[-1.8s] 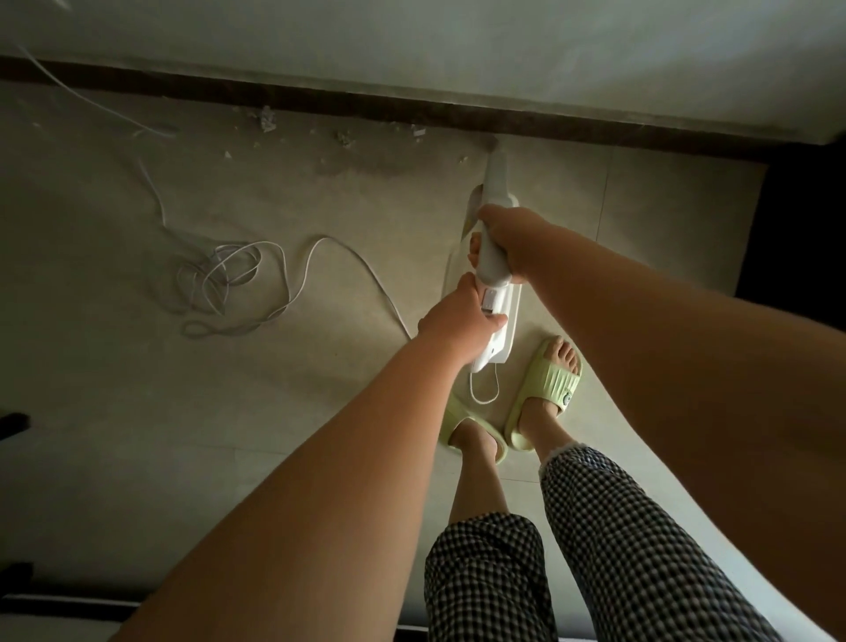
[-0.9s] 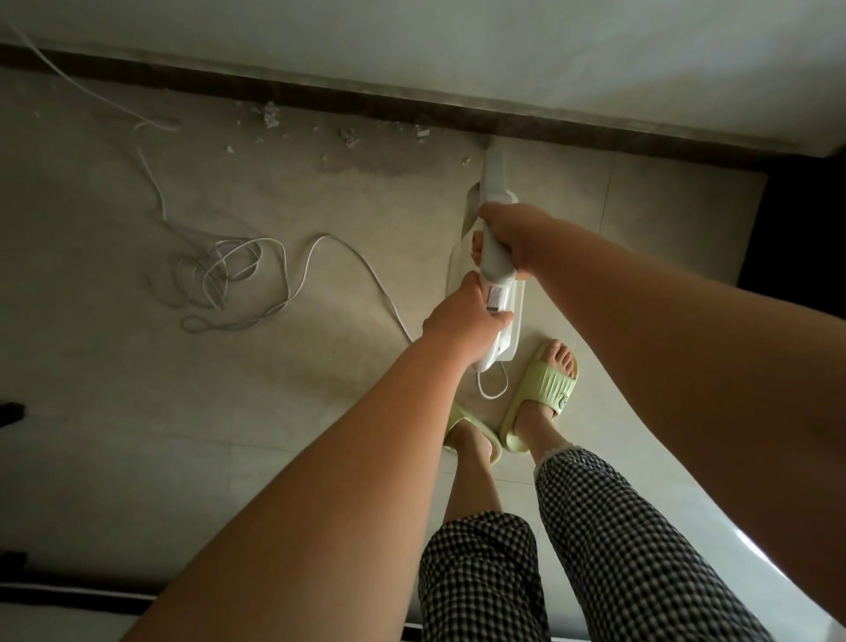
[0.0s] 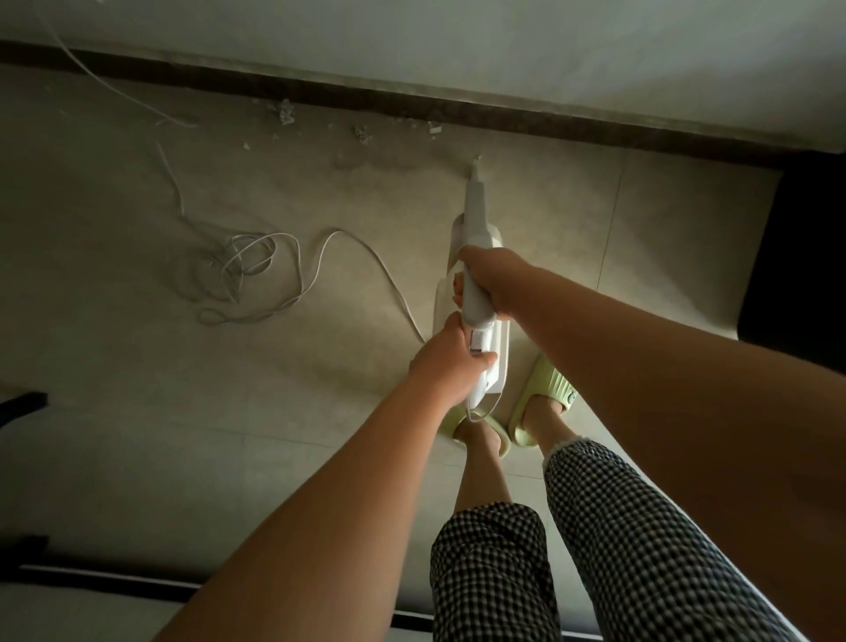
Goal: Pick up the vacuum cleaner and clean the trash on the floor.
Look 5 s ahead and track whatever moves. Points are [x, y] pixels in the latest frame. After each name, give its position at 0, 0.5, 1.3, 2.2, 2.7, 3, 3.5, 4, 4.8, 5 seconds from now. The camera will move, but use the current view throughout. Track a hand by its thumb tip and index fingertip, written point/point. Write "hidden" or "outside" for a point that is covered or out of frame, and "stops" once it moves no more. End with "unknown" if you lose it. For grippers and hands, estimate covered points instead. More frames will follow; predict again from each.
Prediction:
white handheld vacuum cleaner: [475, 294] [481, 275] [502, 258] [519, 274] [364, 283] [353, 274] [332, 272] [302, 277] [255, 274] [239, 276]
left hand: [494, 347]/[472, 322] [503, 323]/[480, 299] [515, 302]/[491, 282] [532, 324]/[508, 302] [358, 334]/[348, 310] [348, 328]/[340, 305] [335, 326]/[326, 303] [307, 328]/[297, 305] [263, 322]/[257, 298] [249, 324]/[241, 303]
right hand: [454, 259]/[457, 268] [460, 238]/[461, 249] [485, 217]/[482, 226] [508, 230]/[506, 240] [360, 240]/[361, 248] [352, 233]/[351, 242] [327, 232]/[327, 243] [296, 236]/[293, 246] [246, 234]/[242, 244] [225, 236]/[223, 248]

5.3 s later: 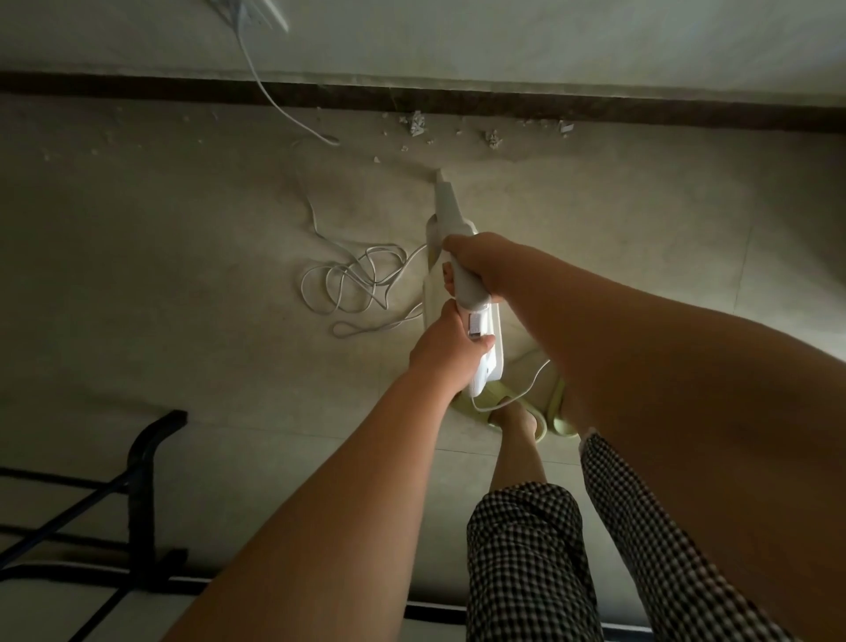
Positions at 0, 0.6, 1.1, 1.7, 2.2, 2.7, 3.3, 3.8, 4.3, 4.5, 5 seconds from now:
white handheld vacuum cleaner: [464, 286] [521, 270] [585, 256] [673, 242] [688, 222] [620, 211] [573, 208] [540, 207] [513, 207] [505, 206] [483, 204]
left hand: [489, 331]/[465, 310] [548, 319]/[518, 300] [616, 305]/[583, 282] [705, 294]/[668, 271] [709, 273]/[677, 255] [633, 260]/[605, 241] [587, 258]/[563, 241] [554, 255]/[531, 239] [527, 252]/[506, 236] [520, 253]/[499, 236] [500, 249]/[478, 233]
right hand: [440, 248]/[443, 258] [509, 230]/[510, 243] [574, 214]/[574, 228] [663, 199]/[663, 215] [687, 180]/[688, 190] [619, 168]/[617, 179] [570, 165]/[568, 179] [536, 162]/[535, 173] [505, 163]/[503, 177] [498, 162]/[496, 176] [478, 158]/[478, 171]

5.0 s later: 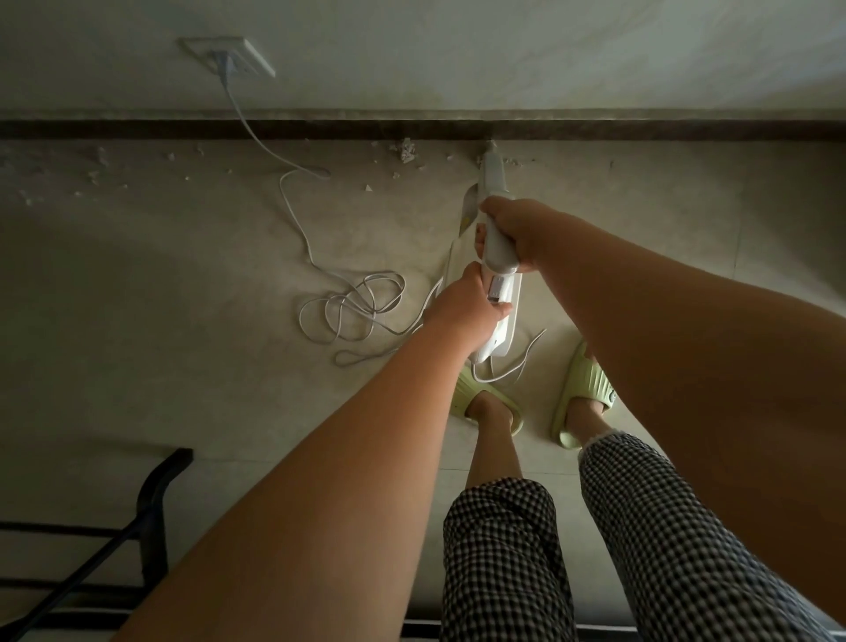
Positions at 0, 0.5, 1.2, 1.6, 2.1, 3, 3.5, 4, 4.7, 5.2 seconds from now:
white handheld vacuum cleaner: [488, 253] [497, 265] [695, 273] [709, 269] [654, 275] [563, 286] [532, 285] [509, 285] [498, 307] [469, 295]
left hand: [508, 299]/[484, 280] [524, 318]/[498, 297] [727, 330]/[691, 306] [742, 320]/[704, 297] [684, 328]/[650, 304] [586, 336]/[556, 315] [556, 332]/[531, 314] [537, 332]/[508, 310] [524, 358]/[497, 338] [492, 342]/[468, 321]
right hand: [480, 207]/[481, 220] [485, 223]/[485, 239] [687, 229]/[684, 245] [700, 225]/[699, 240] [643, 234]/[637, 248] [550, 247]/[553, 259] [522, 245]/[523, 255] [495, 243]/[495, 255] [485, 267]/[487, 279] [457, 255]/[456, 267]

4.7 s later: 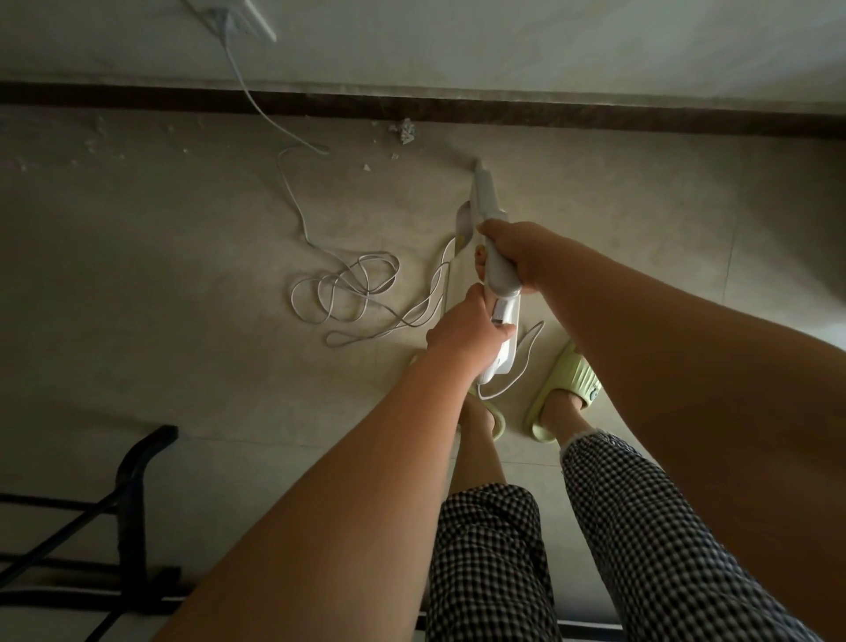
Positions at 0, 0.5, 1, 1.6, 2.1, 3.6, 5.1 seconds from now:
white handheld vacuum cleaner: [488, 271] [459, 258] [443, 229] [414, 230] [400, 232] [397, 230] [541, 230]
left hand: [511, 321]/[486, 303] [480, 304]/[457, 285] [465, 273]/[443, 256] [437, 275]/[417, 259] [422, 278]/[402, 262] [419, 275]/[402, 258] [553, 282]/[533, 260]
right hand: [476, 232]/[477, 244] [448, 218]/[447, 230] [433, 187]/[433, 201] [404, 188]/[404, 203] [389, 190]/[388, 207] [388, 189]/[388, 203] [544, 191]/[541, 201]

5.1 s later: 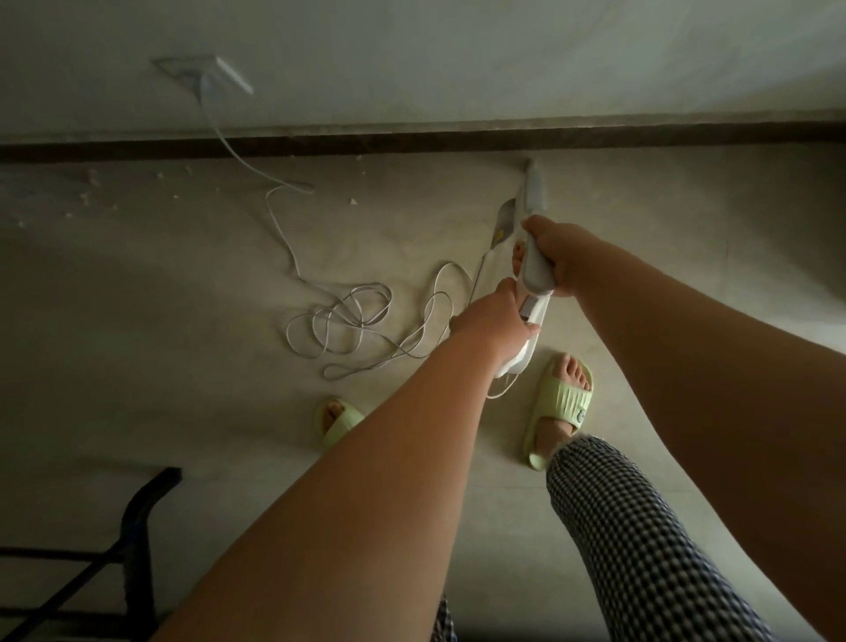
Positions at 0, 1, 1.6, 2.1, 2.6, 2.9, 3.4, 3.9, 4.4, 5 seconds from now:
white handheld vacuum cleaner: [521, 269] [240, 333] [288, 289] [272, 276] [265, 278] [310, 270] [284, 277] [235, 270] [181, 275] [180, 288]
left hand: [537, 322]/[515, 298] [243, 386]/[237, 362] [289, 339]/[282, 318] [283, 324]/[275, 303] [277, 327]/[267, 308] [316, 320]/[307, 297] [297, 328]/[286, 308] [249, 317]/[241, 297] [189, 321]/[183, 303] [185, 340]/[180, 321]
right hand: [522, 229]/[519, 240] [249, 295]/[244, 307] [297, 250]/[291, 261] [273, 233]/[265, 246] [262, 236]/[258, 252] [315, 229]/[309, 243] [284, 238]/[278, 249] [228, 231]/[224, 245] [175, 236]/[174, 249] [182, 249]/[176, 264]

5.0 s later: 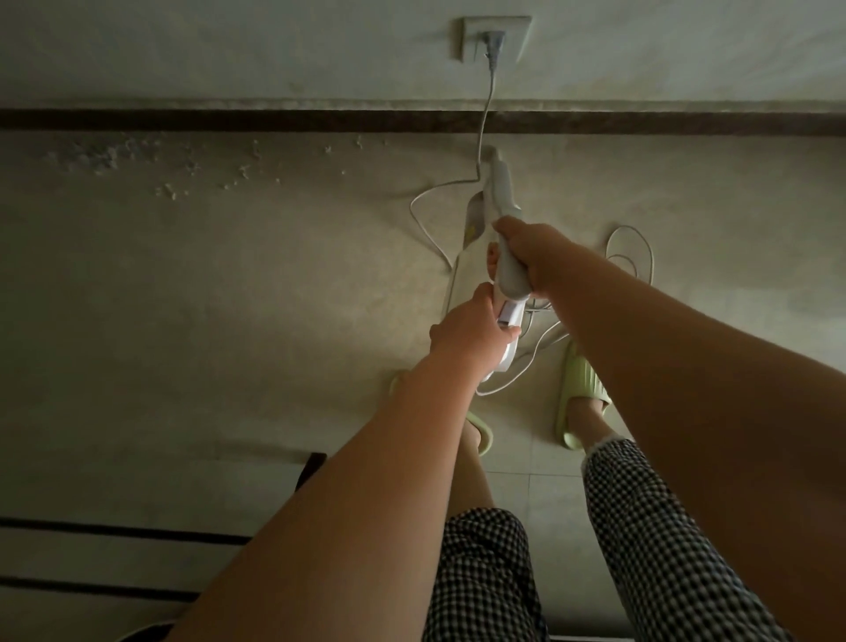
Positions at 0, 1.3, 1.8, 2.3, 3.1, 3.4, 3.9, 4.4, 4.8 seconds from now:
white handheld vacuum cleaner: [497, 269] [488, 356] [420, 296] [373, 291] [377, 242] [359, 237] [316, 245] [314, 253] [311, 245]
left hand: [515, 324]/[494, 304] [516, 419]/[492, 389] [436, 348]/[416, 328] [385, 343]/[371, 323] [382, 290]/[371, 272] [365, 285]/[354, 266] [328, 290]/[316, 275] [325, 292]/[314, 279] [318, 283]/[308, 269]
right hand: [492, 227]/[490, 243] [479, 303]/[476, 324] [417, 250]/[412, 259] [372, 250]/[369, 261] [382, 197]/[374, 211] [362, 189]/[356, 206] [311, 200]/[306, 215] [298, 210]/[304, 222] [292, 204]/[304, 214]

